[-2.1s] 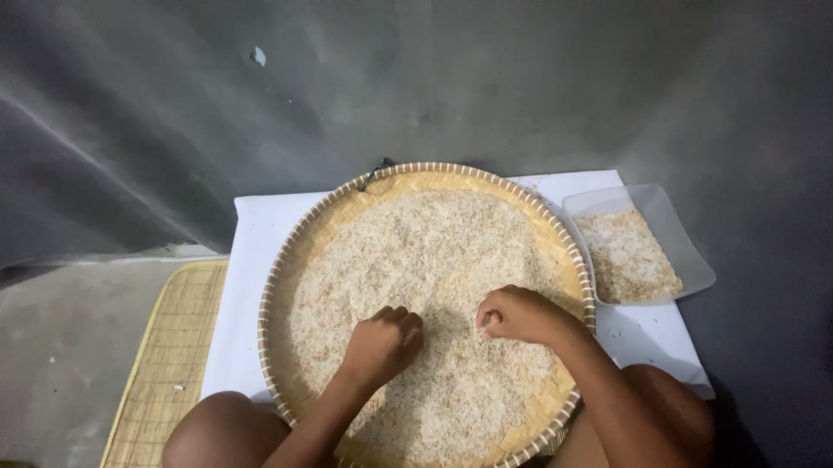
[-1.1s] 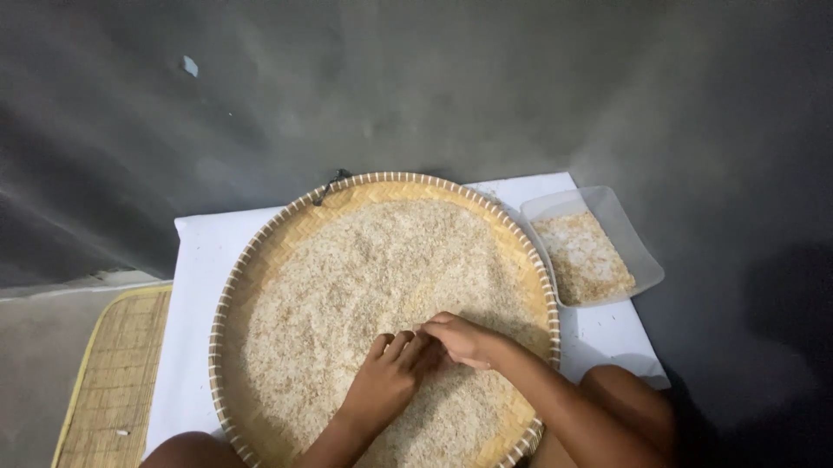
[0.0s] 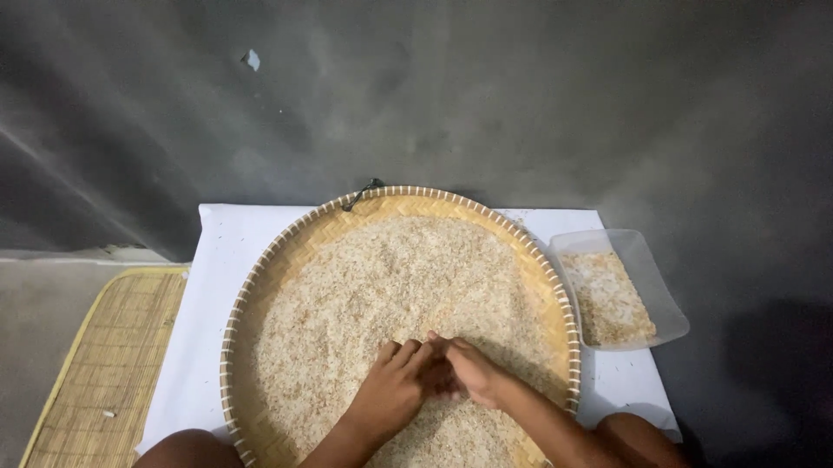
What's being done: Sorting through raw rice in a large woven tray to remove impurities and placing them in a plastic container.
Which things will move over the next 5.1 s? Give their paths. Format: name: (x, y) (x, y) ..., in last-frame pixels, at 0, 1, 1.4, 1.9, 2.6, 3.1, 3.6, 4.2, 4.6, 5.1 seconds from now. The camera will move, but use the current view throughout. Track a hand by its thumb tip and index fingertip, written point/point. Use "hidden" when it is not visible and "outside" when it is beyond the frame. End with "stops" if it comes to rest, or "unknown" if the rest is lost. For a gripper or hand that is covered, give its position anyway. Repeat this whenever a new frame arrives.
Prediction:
left hand: (431, 389)/(440, 370) (379, 316)/(366, 281) (393, 321)/(383, 281) (390, 332)/(380, 289) (385, 332)/(379, 287) (386, 332)/(385, 291) (400, 351)/(409, 336) (384, 334)/(393, 326) (334, 323)/(340, 318) (327, 327)/(331, 330)
right hand: (434, 333)/(428, 374) (480, 292)/(484, 291) (477, 298)/(497, 314) (548, 262)/(547, 260) (516, 293)/(521, 290) (586, 258)/(589, 244) (507, 288)/(507, 284) (555, 265)/(554, 263) (541, 272)/(542, 254) (457, 310)/(452, 303)

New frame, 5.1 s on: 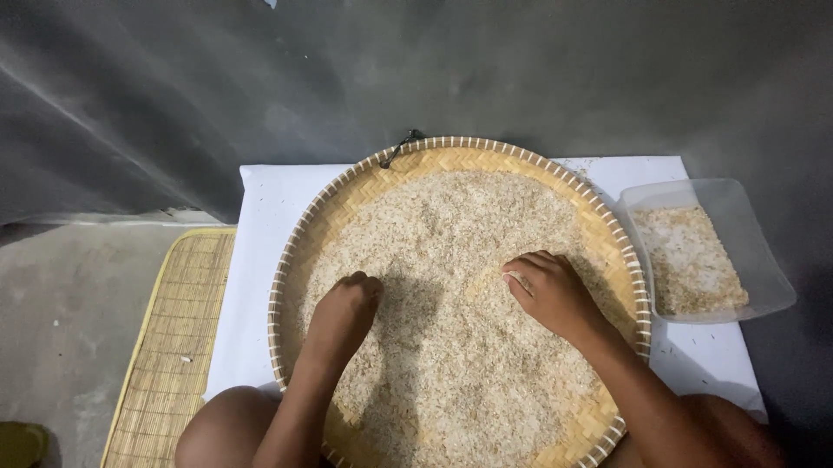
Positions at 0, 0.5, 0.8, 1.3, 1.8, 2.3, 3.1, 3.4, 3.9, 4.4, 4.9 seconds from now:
left hand: (374, 295)/(378, 297) (390, 271)/(394, 262) (404, 269)/(405, 269) (450, 309)/(459, 276) (405, 279)/(408, 267) (407, 279)/(413, 272) (426, 278)/(426, 267) (402, 282)/(398, 283) (462, 311)/(467, 308) (495, 344)/(501, 319) (399, 278)/(393, 270)
right hand: (511, 281)/(506, 274) (501, 288)/(494, 286) (477, 294)/(469, 296) (504, 259)/(520, 290) (616, 226)/(627, 200) (507, 264)/(502, 256) (555, 236)/(552, 256) (641, 218)/(669, 183) (523, 277)/(521, 280) (482, 282)/(473, 322) (656, 224)/(651, 216)

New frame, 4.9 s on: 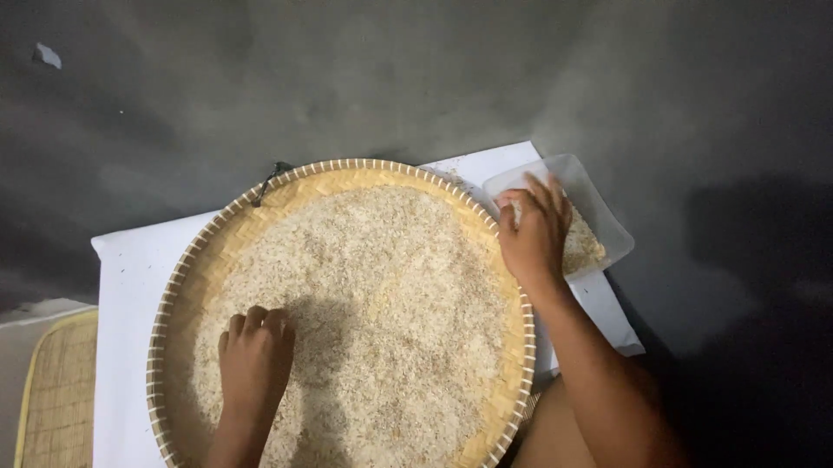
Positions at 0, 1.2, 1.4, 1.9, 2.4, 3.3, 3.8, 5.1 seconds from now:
left hand: (289, 325)/(283, 318) (289, 335)/(285, 322) (295, 339)/(298, 338) (366, 368)/(372, 354) (265, 337)/(266, 325) (318, 338)/(321, 321) (262, 336)/(264, 334) (267, 332)/(267, 334)
right hand: (507, 211)/(502, 204) (502, 199)/(500, 199) (479, 218)/(480, 202) (355, 321)/(358, 355) (489, 200)/(492, 207) (378, 275)/(395, 301) (472, 224)/(478, 204) (447, 244)/(443, 226)

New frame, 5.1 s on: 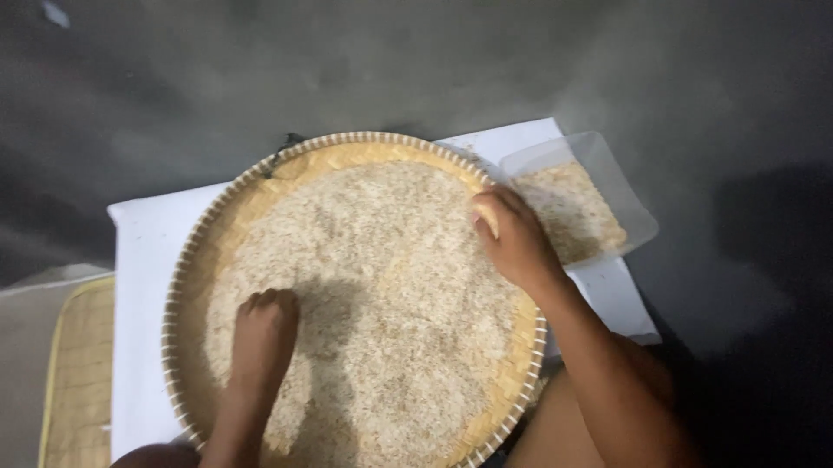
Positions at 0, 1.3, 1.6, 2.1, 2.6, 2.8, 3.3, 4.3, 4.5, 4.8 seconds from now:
left hand: (294, 305)/(294, 307) (384, 331)/(383, 321) (398, 340)/(404, 299) (320, 298)/(313, 262) (316, 298)/(316, 329) (316, 298)/(344, 298) (238, 319)/(331, 263) (221, 309)/(298, 255) (229, 308)/(305, 260) (284, 301)/(285, 272)
right hand: (477, 222)/(472, 204) (451, 239)/(438, 217) (396, 264)/(392, 234) (390, 276)/(377, 243) (381, 291)/(411, 273) (364, 340)/(351, 266) (367, 273)/(364, 232) (346, 373)/(336, 367) (343, 374)/(339, 372) (450, 248)/(451, 241)

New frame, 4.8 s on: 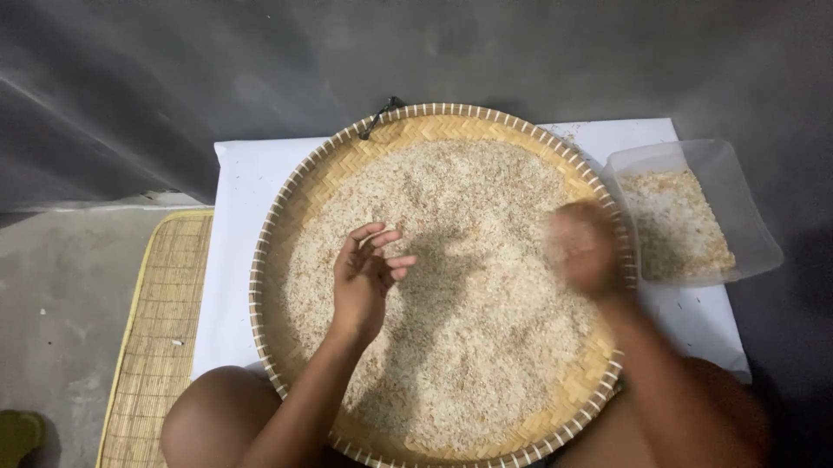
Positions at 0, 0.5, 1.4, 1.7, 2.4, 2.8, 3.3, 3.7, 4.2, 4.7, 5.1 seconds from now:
left hand: (374, 253)/(379, 225) (436, 288)/(440, 293) (460, 304)/(456, 304) (447, 293)/(468, 270) (399, 268)/(412, 261) (391, 264)/(402, 262) (414, 319)/(413, 319) (422, 326)/(417, 329) (486, 334)/(483, 330) (470, 340)/(465, 340) (458, 348)/(458, 352)
right hand: (550, 233)/(553, 227) (520, 279)/(510, 288) (477, 276)/(460, 284) (552, 223)/(539, 229) (508, 282)/(506, 280) (506, 272)/(507, 273) (524, 261)/(529, 268) (643, 211)/(650, 221) (492, 283)/(475, 325) (649, 233)/(660, 203) (523, 337)/(521, 335)

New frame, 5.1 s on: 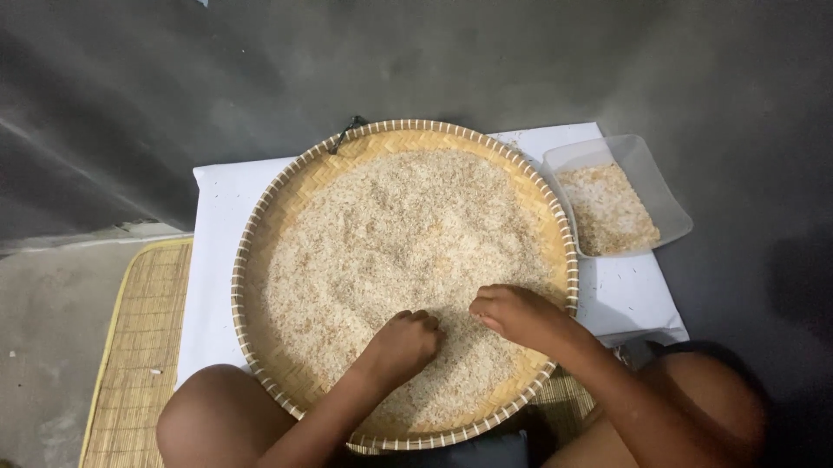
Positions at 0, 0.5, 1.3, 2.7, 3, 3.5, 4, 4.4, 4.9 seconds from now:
left hand: (428, 337)/(428, 341) (422, 335)/(422, 345) (426, 314)/(433, 309) (271, 275)/(283, 263) (293, 306)/(299, 301) (318, 317)/(328, 318) (408, 329)/(419, 322) (352, 354)/(358, 349) (352, 362)/(355, 371)
right hand: (484, 320)/(483, 320) (482, 327)/(475, 328) (550, 218)/(552, 229) (612, 208)/(617, 177) (545, 237)/(550, 214) (500, 254)/(493, 234) (413, 289)/(397, 323) (425, 268)/(440, 296) (418, 285)/(430, 310)

